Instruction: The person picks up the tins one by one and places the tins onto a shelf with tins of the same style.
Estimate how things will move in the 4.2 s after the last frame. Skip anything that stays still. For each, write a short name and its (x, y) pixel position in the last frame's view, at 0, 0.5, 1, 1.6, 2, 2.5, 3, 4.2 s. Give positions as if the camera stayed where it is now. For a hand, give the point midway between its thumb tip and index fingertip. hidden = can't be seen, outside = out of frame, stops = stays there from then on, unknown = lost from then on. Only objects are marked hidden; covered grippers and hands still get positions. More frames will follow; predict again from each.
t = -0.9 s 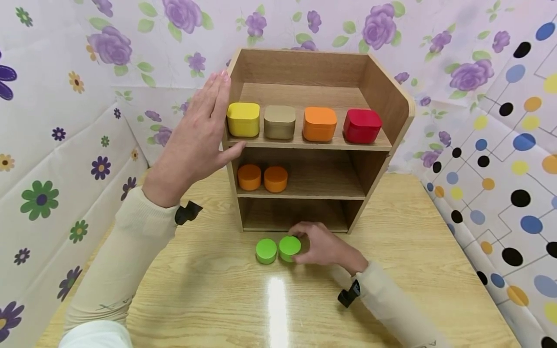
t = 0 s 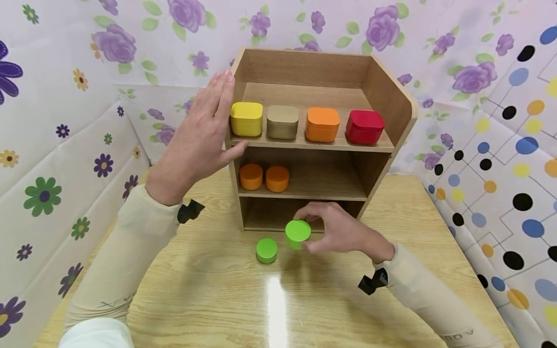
round green tin: (298, 234) (302, 205) (305, 184) stops
right hand: (295, 232) (299, 203) (302, 185) (301, 179) (301, 180) (306, 179) (302, 198) (261, 244)

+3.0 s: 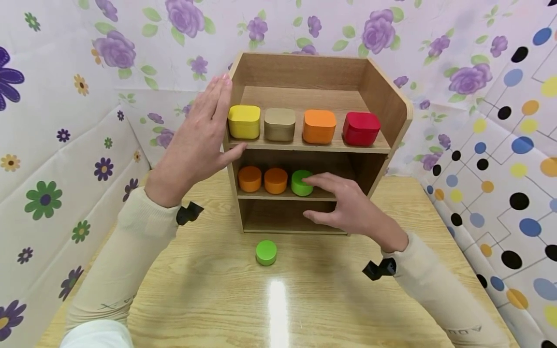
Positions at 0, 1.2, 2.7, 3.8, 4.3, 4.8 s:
round green tin: (266, 252) (266, 252) (306, 260) (339, 211) (340, 192) (338, 185)
right hand: (301, 199) (260, 246) (300, 260) (331, 210) (331, 192) (330, 184)

